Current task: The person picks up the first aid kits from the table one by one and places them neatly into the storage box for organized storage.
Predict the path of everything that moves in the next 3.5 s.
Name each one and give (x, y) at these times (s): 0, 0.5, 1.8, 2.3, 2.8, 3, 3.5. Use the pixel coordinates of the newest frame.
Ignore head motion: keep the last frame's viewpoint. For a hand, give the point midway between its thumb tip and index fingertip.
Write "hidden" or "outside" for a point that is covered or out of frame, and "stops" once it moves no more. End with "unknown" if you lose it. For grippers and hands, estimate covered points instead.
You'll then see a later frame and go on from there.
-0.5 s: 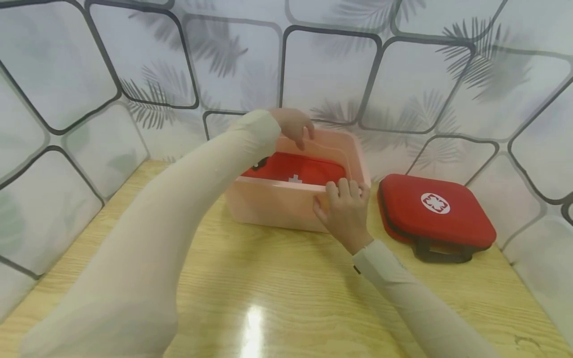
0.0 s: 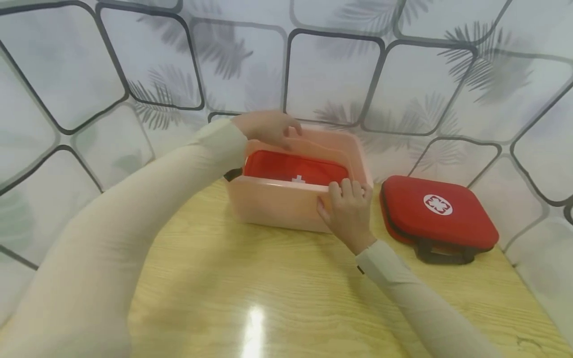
left hand: (297, 144) (269, 147) (261, 185) (257, 183) stops
right hand: (327, 194) (327, 194) (480, 205) unknown

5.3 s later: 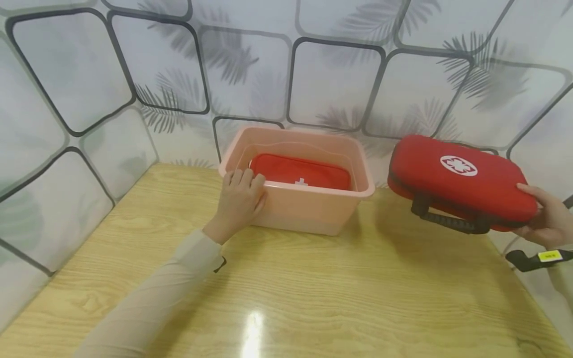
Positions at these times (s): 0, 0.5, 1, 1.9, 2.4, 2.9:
red hard-shell first aid case with black handle: hidden hidden (379, 127) (310, 141) (299, 149) (301, 153)
left hand: (260, 185) (261, 184) (261, 185) (256, 188) (251, 187) (254, 157)

